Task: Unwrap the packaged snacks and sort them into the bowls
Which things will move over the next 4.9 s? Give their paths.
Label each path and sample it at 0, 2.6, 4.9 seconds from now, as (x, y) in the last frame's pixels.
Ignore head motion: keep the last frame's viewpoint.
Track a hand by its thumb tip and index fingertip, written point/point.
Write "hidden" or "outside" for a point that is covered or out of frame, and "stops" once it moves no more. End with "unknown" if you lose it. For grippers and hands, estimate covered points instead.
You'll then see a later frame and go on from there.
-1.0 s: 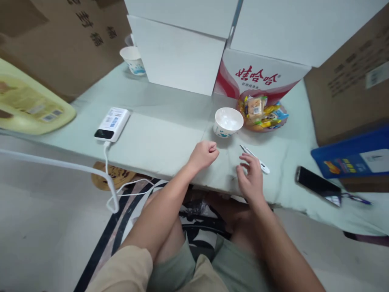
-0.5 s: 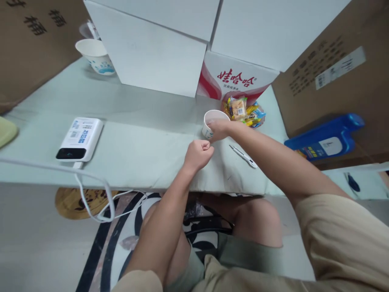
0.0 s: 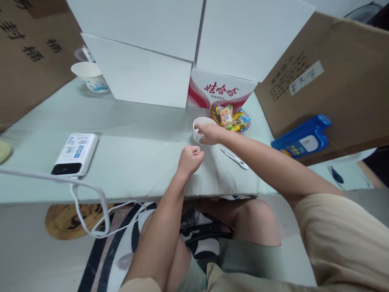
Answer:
pink snack in clear wrap: hidden (73, 91) (165, 117)
left hand: (199, 155)/(191, 157) (158, 176)/(148, 178) (174, 163)/(164, 167)
right hand: (201, 142)/(193, 131) (73, 102)/(69, 99) (82, 126)/(52, 116)

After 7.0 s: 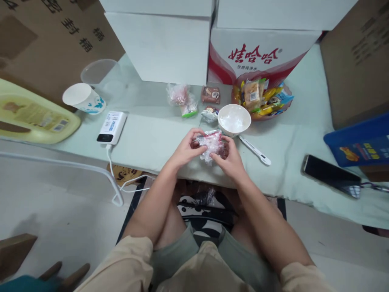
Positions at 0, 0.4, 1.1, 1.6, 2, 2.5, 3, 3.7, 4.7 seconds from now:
white utility knife: (255, 151) (254, 152) (224, 155) (213, 160) (244, 152) (253, 155) stops
dark red and black snack packet: (210, 145) (201, 133) (205, 138) (196, 129) (206, 150) (198, 141) (206, 147) (205, 150) (216, 145)
clear plastic wrap: (210, 146) (201, 133) (205, 138) (196, 129) (206, 150) (198, 142) (201, 150) (199, 145) (198, 157)
left hand: (210, 149)/(204, 135) (205, 144)/(197, 125) (208, 152)/(200, 126) (202, 141)/(187, 119) (201, 139)/(199, 132) (196, 142)/(190, 137) (189, 136)/(186, 143) (193, 139)/(188, 142) (193, 142)/(188, 146)
right hand: (210, 153)/(219, 137) (236, 145)/(236, 142) (223, 154)/(218, 160) (214, 159)/(216, 169) (246, 154)/(244, 150) (208, 157)/(209, 140) (209, 158)/(211, 148) (213, 154)/(205, 148) (214, 153)/(216, 143)

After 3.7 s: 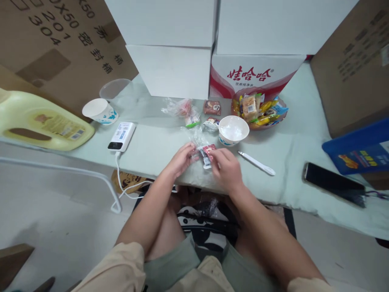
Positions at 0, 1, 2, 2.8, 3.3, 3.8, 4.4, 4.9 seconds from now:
dark red and black snack packet: (208, 157) (218, 153) (268, 122) (260, 86) stops
clear plastic wrap: (202, 152) (201, 163) (202, 154) (199, 146) (209, 167) (218, 164) (217, 164) (211, 169)
left hand: (197, 146)/(192, 149) (196, 148)/(192, 152) (186, 140)/(183, 145) (183, 137)/(180, 145) (183, 146)/(180, 153) (195, 137)/(192, 141) (187, 164)/(187, 152) (182, 156)/(182, 156)
right hand: (215, 160)/(208, 154) (216, 160)/(218, 150) (267, 128)/(268, 124) (273, 74)/(277, 74) (237, 149)/(241, 141) (263, 150)/(261, 147) (249, 167)/(253, 154) (251, 170)/(250, 164)

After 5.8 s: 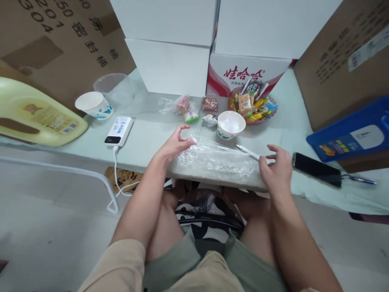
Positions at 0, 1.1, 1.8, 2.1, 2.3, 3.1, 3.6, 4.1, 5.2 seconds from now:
clear plastic wrap: (219, 162) (215, 162) (214, 164) (213, 164) (215, 167) (217, 155) (221, 158) (222, 150) (249, 114)
left hand: (195, 143)/(190, 129) (195, 124)/(203, 135) (208, 160)/(198, 132) (203, 160)/(207, 152) (207, 158)/(207, 157) (212, 152)/(210, 146) (210, 152)/(211, 151) (207, 146)/(201, 134) (215, 144)/(212, 145)
right hand: (259, 156)/(263, 147) (222, 166)/(225, 168) (227, 159)/(228, 142) (225, 160)/(223, 156) (228, 158)/(227, 159) (226, 158)/(228, 154) (233, 155)/(235, 151) (232, 154)/(239, 158) (243, 123)/(245, 121)

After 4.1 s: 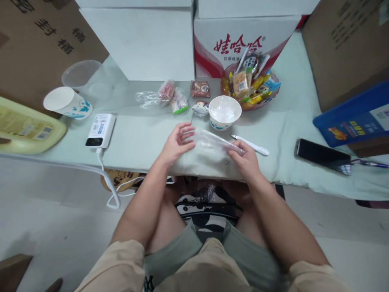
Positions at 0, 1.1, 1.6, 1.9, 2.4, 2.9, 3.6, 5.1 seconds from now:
clear plastic wrap: (215, 146) (242, 100) (219, 116) (220, 116) (223, 113) (224, 118) hidden (224, 116)
red and white snack packet: (200, 109) (200, 109) (200, 109) (200, 109) (200, 109) (200, 109) (200, 109) (213, 137)
clear plastic wrap: (200, 109) (200, 109) (200, 109) (200, 109) (200, 109) (200, 109) (200, 109) (214, 137)
left hand: (196, 142)/(190, 129) (204, 141)/(202, 142) (200, 141)/(200, 145) (200, 140)/(199, 144) (195, 137)/(195, 143) (197, 138)/(195, 146) (200, 139)/(193, 149) (213, 148)/(211, 130)
right hand: (226, 150)/(233, 153) (237, 111)/(240, 109) (220, 124)/(222, 122) (221, 124)/(220, 123) (233, 113)/(226, 112) (219, 115)/(219, 113) unknown

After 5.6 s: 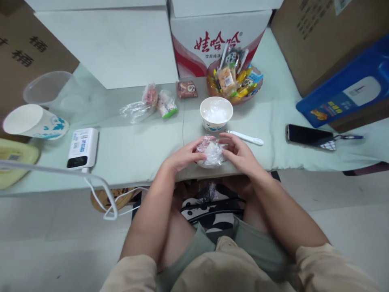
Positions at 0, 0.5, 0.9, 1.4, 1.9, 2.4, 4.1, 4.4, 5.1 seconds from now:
white utility knife: (246, 138) (246, 138) (242, 136) (209, 147) (231, 142) (247, 145) stops
red and white snack packet: (210, 152) (212, 140) (193, 134) (199, 139) (190, 133) (200, 147) (196, 148) (205, 146) (232, 141)
clear plastic wrap: (211, 153) (212, 139) (195, 134) (199, 139) (192, 134) (200, 147) (191, 162) (192, 162) (143, 146)
left hand: (210, 158)/(213, 139) (213, 146)/(206, 126) (198, 142)/(186, 125) (204, 151)/(195, 127) (194, 141)/(185, 126) (190, 138)/(189, 139) (185, 141)/(184, 147) (177, 136)/(181, 143) (120, 131)/(134, 131)
right hand: (222, 151)/(218, 136) (214, 153)/(213, 141) (245, 139)/(242, 133) (210, 151)/(207, 156) (233, 146)/(227, 145) (220, 154)/(212, 144) (206, 169)/(201, 165) unknown

